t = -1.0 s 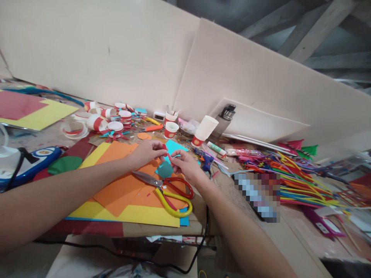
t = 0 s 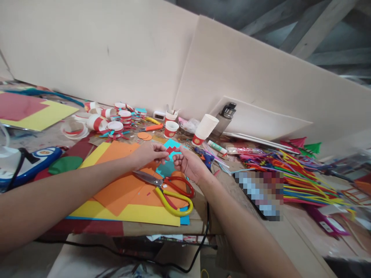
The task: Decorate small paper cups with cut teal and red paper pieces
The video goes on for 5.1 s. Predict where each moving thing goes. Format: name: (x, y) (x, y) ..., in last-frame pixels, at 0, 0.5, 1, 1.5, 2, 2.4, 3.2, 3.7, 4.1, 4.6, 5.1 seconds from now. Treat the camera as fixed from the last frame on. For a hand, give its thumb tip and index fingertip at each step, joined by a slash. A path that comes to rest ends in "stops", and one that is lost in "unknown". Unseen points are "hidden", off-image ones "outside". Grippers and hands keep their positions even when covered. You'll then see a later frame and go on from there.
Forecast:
small red paper strip: (173, 156) (163, 153) (162, 154) (162, 155) (163, 155) (163, 155) (174, 158) (175, 159) (171, 157) (172, 159) (170, 151)
left hand: (170, 154)/(167, 158) (169, 149)/(165, 153) (168, 148)/(163, 152) (167, 148)/(163, 152) (168, 149)/(163, 153) (168, 149)/(164, 152) (174, 154)/(171, 156) (173, 164)/(169, 163) (171, 153)/(166, 155) (172, 155)/(166, 156) (170, 148)/(166, 150)
right hand: (177, 145)/(176, 152) (169, 167)/(171, 165) (175, 203)/(173, 207) (176, 200)/(174, 204) (175, 202)/(178, 208) (184, 185)/(186, 187) (175, 164)/(178, 159) (175, 169)/(175, 158) (177, 205)/(176, 207) (175, 202)/(179, 209) (179, 161)/(179, 164)

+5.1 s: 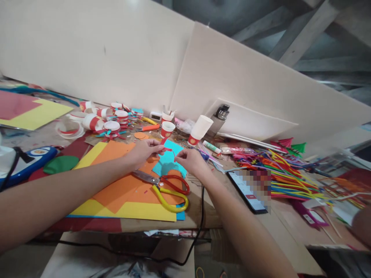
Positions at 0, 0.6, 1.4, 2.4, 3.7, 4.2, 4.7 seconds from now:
blue hot glue gun: (203, 156) (203, 156) (203, 156) (197, 150) (205, 154) (203, 153) hidden
small red paper strip: (166, 150) (166, 149) (169, 148) (166, 159) stops
left hand: (167, 147)/(162, 149) (169, 146)/(164, 147) (168, 155)/(165, 158) (145, 145)/(142, 147) (144, 144)/(144, 146) (149, 148)/(149, 149) (151, 149)/(149, 150)
right hand: (175, 160)/(175, 163) (172, 148)/(171, 150) (185, 152)/(181, 152) (192, 149)/(189, 150) (204, 155)/(203, 156) (204, 157)/(205, 157) unknown

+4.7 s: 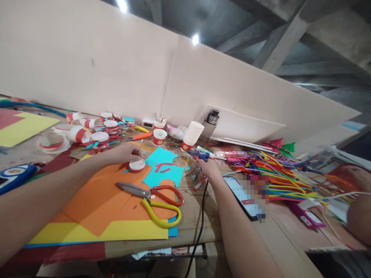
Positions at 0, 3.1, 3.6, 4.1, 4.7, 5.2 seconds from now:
cut-down paper cup with teal strips: (137, 164) (142, 146) (145, 150) (146, 144) (148, 146) (148, 151)
blue hot glue gun: hidden hidden (185, 153) (189, 153) (197, 159) (197, 163)
left hand: (141, 159)/(140, 160) (148, 145)/(150, 148) (147, 149)/(152, 154) (148, 144)/(150, 145) (151, 145)/(145, 140) (150, 151)/(147, 146)

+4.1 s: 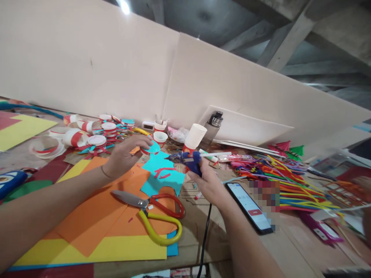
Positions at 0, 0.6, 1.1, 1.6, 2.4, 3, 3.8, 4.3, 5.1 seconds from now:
cut-down paper cup with teal strips: (143, 150) (146, 151) (146, 156) (148, 160) (155, 172) (155, 169) (151, 168) stops
blue hot glue gun: (190, 160) (200, 164) (200, 169) stops
small red paper strip: (165, 176) (165, 176) (165, 176) (164, 176) (167, 165) (167, 165) (166, 168) (164, 170) (162, 171)
left hand: (146, 150)/(148, 150) (149, 151)/(143, 145) (148, 157)/(145, 150) (150, 160)/(148, 154) (155, 173)/(152, 165) (156, 173)/(152, 165) (152, 173)/(151, 168) stops
right hand: (190, 170)/(188, 158) (198, 167)/(203, 168) (164, 179)/(163, 178) (163, 178)/(161, 178) (171, 160)/(172, 162) (170, 162)/(173, 162) (168, 170)/(166, 169) (167, 171)/(164, 170) (163, 175)/(160, 172)

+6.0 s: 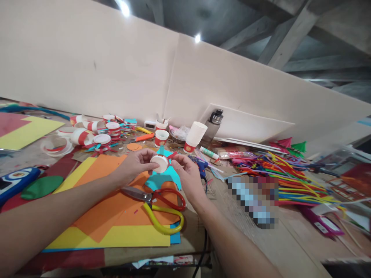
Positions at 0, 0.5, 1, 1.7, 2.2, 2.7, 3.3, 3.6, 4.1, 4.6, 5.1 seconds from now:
cut-down paper cup with teal strips: (159, 164) (160, 165) (160, 165) (161, 168) (159, 166) (159, 166) (160, 167) (159, 167) (150, 154) (151, 156) (146, 154)
left hand: (160, 165)/(158, 160) (162, 166)/(159, 161) (162, 166)/(160, 161) (164, 170)/(161, 164) (162, 168)/(159, 162) (161, 168)/(160, 162) (162, 167)/(160, 163) (162, 167)/(160, 162) (151, 155)/(151, 151) stops
right hand: (172, 161)/(170, 159) (171, 160)/(168, 164) (170, 161)/(169, 166) (172, 160)/(173, 162) (174, 158)/(171, 167) (172, 159)/(169, 168) (172, 160)/(169, 167) (172, 161)/(170, 165) (180, 161)/(178, 162) (174, 166)/(172, 166) (195, 163)/(202, 162)

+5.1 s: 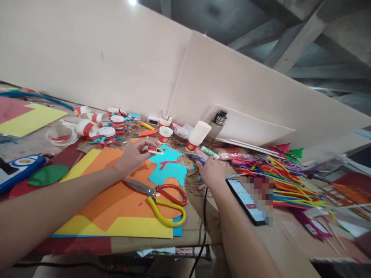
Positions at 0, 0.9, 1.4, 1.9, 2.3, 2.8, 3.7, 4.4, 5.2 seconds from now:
blue hot glue gun: (199, 160) (205, 147) (201, 148) (203, 147) (203, 149) (193, 151) (184, 156) (184, 157) (200, 152)
left hand: (157, 153)/(157, 148) (151, 153)/(157, 154) (151, 154)/(156, 157) (151, 153)/(158, 154) (149, 151)/(155, 154) (149, 148)/(154, 150) (147, 147)/(152, 149) (148, 147)/(152, 150) (146, 145)/(150, 145)
right hand: (198, 161)/(204, 161) (200, 158)/(203, 152) (195, 159)/(196, 151) (196, 159)/(198, 151) (193, 160)/(195, 152) (188, 165)/(186, 154) (182, 167)/(180, 154) (181, 168)/(179, 154) (195, 161)/(194, 153)

